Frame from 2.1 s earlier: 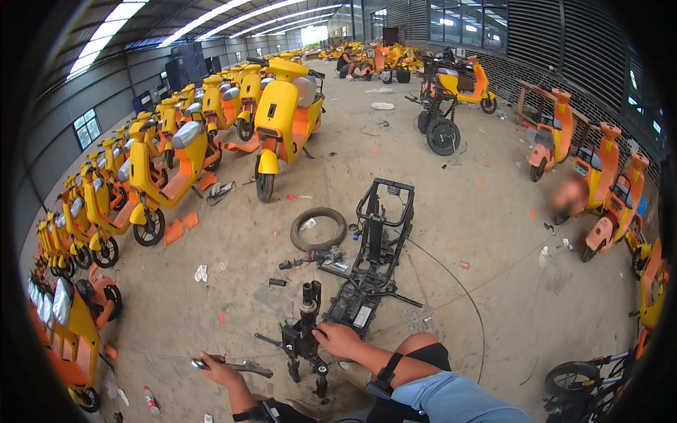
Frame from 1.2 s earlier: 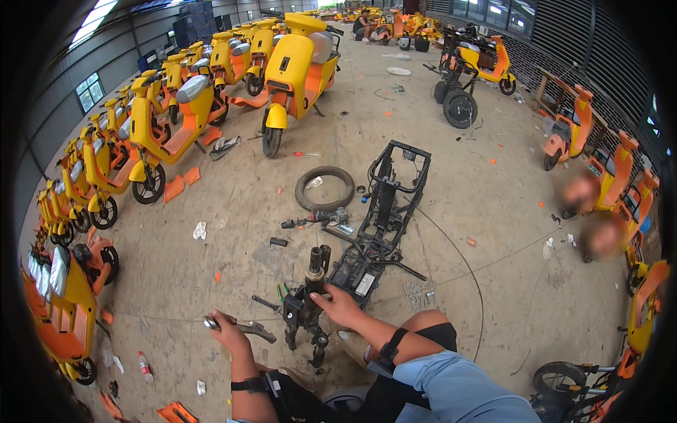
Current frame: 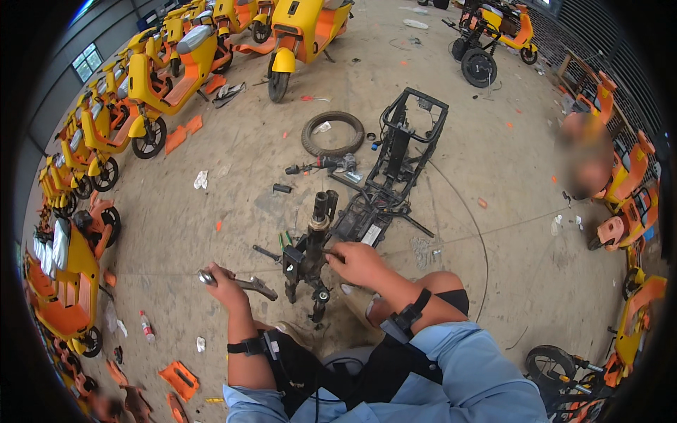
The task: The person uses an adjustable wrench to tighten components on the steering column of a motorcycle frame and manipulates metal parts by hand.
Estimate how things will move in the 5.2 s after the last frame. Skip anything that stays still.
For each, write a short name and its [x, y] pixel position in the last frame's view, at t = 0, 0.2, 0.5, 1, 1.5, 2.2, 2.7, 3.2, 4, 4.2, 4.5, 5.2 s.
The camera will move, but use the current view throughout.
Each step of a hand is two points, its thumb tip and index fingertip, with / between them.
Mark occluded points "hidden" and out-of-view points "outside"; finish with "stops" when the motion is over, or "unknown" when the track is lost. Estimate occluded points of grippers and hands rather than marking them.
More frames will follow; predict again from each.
adjustable wrench: [239, 283] [244, 278] [252, 276] [257, 279] [260, 278] [257, 277] [264, 276] [265, 274] [264, 275] [259, 274] stops
small dark metal part: [330, 253] [325, 264] [329, 259] hidden hidden [330, 247] [327, 266] [338, 258] [331, 246] [329, 247] [334, 247] [339, 234]
left hand: [211, 263]/[220, 274] [216, 258]/[224, 269] [239, 255]/[243, 268] [245, 256]/[248, 268] [246, 255]/[249, 269] [245, 254]/[247, 265] [253, 253]/[255, 264] [255, 252]/[256, 264] [254, 251]/[256, 264] [249, 251]/[252, 264] stops
right hand: [329, 258]/[337, 257] [320, 262]/[329, 266] [323, 260]/[333, 261] [325, 250]/[321, 233] [325, 246]/[315, 233] [333, 252]/[338, 242] [325, 283]/[330, 253] [329, 263]/[332, 246] [324, 255]/[333, 235] [322, 254]/[332, 239] [326, 254]/[335, 242] [332, 242]/[341, 232]

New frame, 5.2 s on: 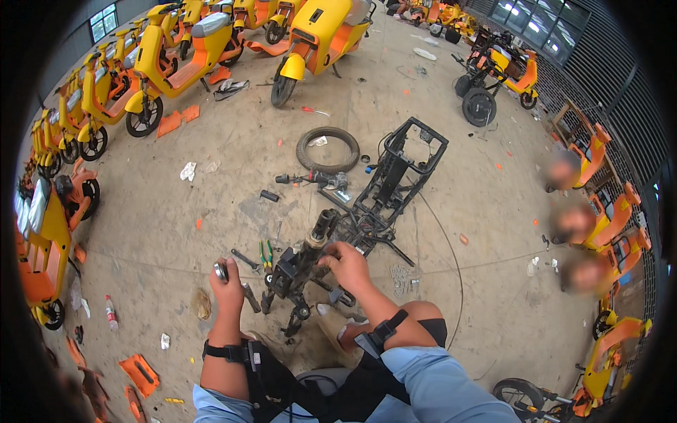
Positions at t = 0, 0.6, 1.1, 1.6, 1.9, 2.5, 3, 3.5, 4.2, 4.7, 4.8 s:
adjustable wrench: [238, 284] [234, 282] [238, 294] [227, 311] [229, 289] [224, 296] stops
small dark metal part: [329, 254] [328, 252] [317, 260] [316, 259] [322, 266] [330, 267] [323, 262] [319, 278] [320, 264] [318, 284] [315, 280]
left hand: [231, 259]/[231, 271] [225, 255]/[226, 271] [221, 262]/[226, 272] [194, 282]/[203, 288] [200, 264]/[206, 270] [196, 264]/[202, 271] stops
right hand: [321, 261]/[330, 252] [323, 258]/[326, 249] [318, 260]/[317, 253] [322, 266]/[314, 250] [327, 271]/[323, 262] [324, 273]/[337, 265] [324, 267]/[324, 262] [313, 284]/[323, 281] [322, 265]/[325, 262] [311, 286]/[319, 284] [308, 282]/[317, 283]

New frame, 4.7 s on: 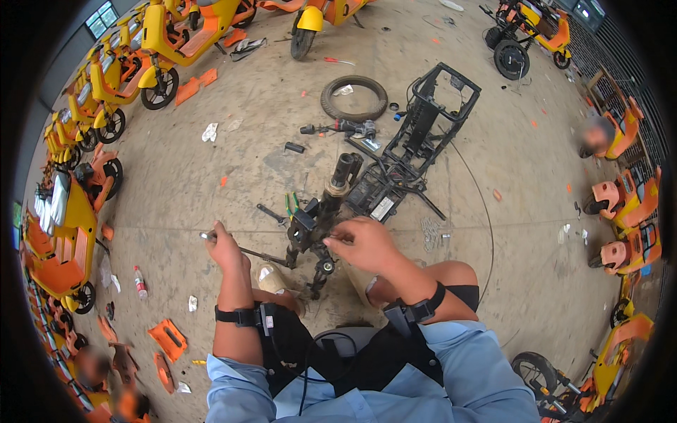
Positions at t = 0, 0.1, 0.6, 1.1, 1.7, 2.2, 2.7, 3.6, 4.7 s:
small dark metal part: [340, 237] [336, 233] [350, 217] [343, 211] [339, 236] [347, 213] [344, 214] [342, 236] [337, 214]
right hand: [332, 239]/[341, 236] [328, 235]/[339, 235] [347, 223]/[366, 218] [342, 216]/[343, 209] [330, 240]/[335, 236] [345, 217]/[356, 211] [347, 217]/[345, 209] [333, 235]/[343, 235] [346, 223]/[346, 213]

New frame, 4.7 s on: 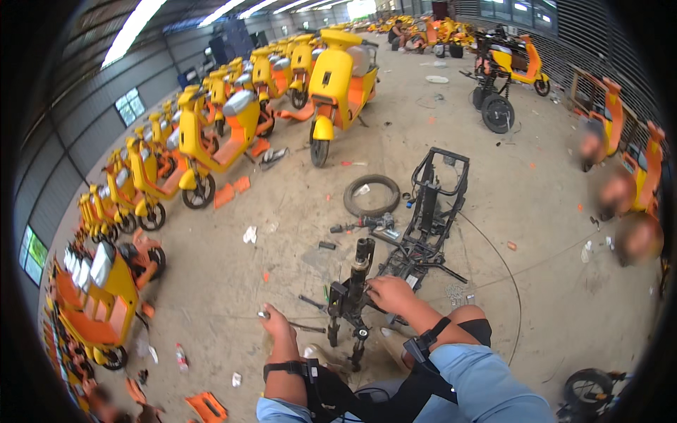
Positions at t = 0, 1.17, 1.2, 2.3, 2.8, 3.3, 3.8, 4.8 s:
adjustable wrench: [291, 324] [304, 319] [304, 319] [304, 324] [303, 324] [305, 316] [305, 318] [302, 332]
left hand: [270, 303]/[275, 306] [286, 299]/[290, 306] [286, 299]/[290, 306] [287, 298]/[290, 307] [287, 301]/[290, 310] [290, 292]/[293, 302] [290, 293]/[293, 302] [282, 304]/[286, 312]
right hand: [376, 293]/[376, 286] [366, 301]/[378, 302] [368, 301]/[380, 300] [369, 301]/[379, 298] [362, 299]/[370, 300] [375, 289]/[382, 287] [376, 295]/[376, 284] [371, 294]/[379, 293]

